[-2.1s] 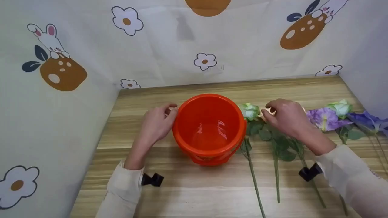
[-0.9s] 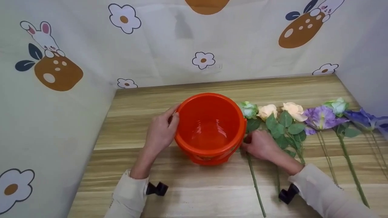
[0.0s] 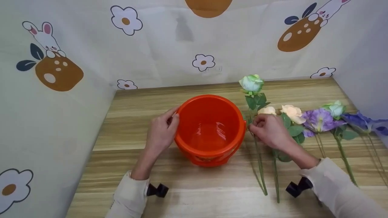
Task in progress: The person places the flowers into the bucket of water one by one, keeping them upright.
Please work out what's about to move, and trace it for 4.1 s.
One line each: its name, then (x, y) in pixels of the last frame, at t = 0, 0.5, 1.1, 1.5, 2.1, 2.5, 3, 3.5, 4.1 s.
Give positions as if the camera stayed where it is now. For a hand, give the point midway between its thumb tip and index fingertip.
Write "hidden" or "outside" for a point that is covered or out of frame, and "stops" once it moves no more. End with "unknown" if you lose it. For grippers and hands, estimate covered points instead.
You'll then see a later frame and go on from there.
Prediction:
pale green rose: (253, 127) (258, 116) (268, 94) (269, 72) (245, 49) (210, 61) (193, 84) (182, 104) (182, 110)
left hand: (177, 112) (176, 113) (175, 114) (174, 114) (175, 114) (175, 114) (175, 114) (174, 124) (175, 122)
right hand: (250, 129) (256, 118) (266, 95) (266, 72) (241, 48) (207, 63) (188, 85) (178, 108) (178, 114)

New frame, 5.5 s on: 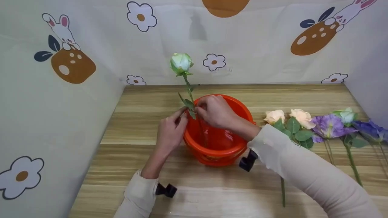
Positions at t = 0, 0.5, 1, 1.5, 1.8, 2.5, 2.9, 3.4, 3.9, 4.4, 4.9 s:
pale green rose: (195, 108) (197, 107) (199, 107) (200, 106) (202, 105) (205, 105) stops
right hand: (192, 112) (194, 111) (195, 110) (196, 109) (199, 107) (204, 106) (206, 104) (219, 93) (256, 97) (277, 128) (279, 150)

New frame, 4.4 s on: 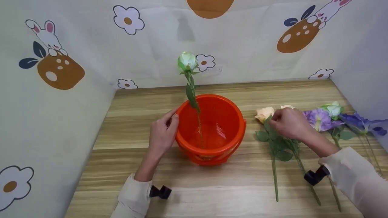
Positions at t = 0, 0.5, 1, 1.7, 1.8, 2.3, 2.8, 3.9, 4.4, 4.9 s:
peach rose: (272, 146) (272, 146) (272, 145) (270, 145) (270, 145) (270, 145) (271, 145) (272, 143) (272, 141) (273, 138)
right hand: (268, 124) (271, 146) (272, 143) (272, 144) (272, 144) (271, 145) (269, 145) (270, 142) (270, 139) (269, 137)

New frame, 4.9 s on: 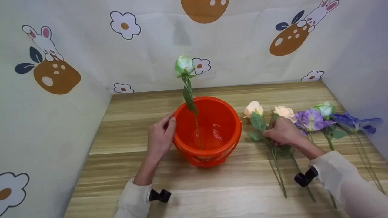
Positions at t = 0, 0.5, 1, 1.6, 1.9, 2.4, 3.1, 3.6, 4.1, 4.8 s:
peach rose: (269, 137) (272, 124) (272, 98) (266, 78) (262, 71) (257, 57) (229, 70) (214, 87) (209, 97) (206, 102)
right hand: (265, 137) (268, 124) (272, 98) (265, 78) (262, 70) (258, 54) (230, 63) (215, 83) (209, 95) (206, 101)

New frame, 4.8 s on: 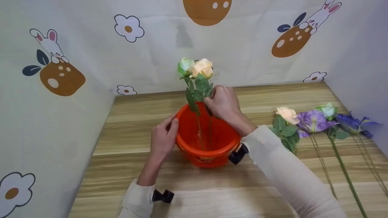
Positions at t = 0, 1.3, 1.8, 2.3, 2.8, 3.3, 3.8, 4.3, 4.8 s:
peach rose: (209, 104) (207, 111) stops
right hand: (208, 102) (206, 110) (207, 110) (208, 111) (218, 102) (259, 99) (282, 119) (293, 142) (288, 145)

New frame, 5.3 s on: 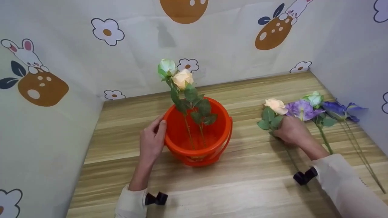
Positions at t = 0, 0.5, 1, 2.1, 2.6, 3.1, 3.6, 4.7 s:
peach rose: (281, 136) (278, 130) (271, 118) (257, 93) (245, 81) (235, 72) (225, 70) (207, 102)
right hand: (277, 136) (277, 131) (268, 118) (253, 91) (243, 78) (233, 67) (225, 67) (206, 102)

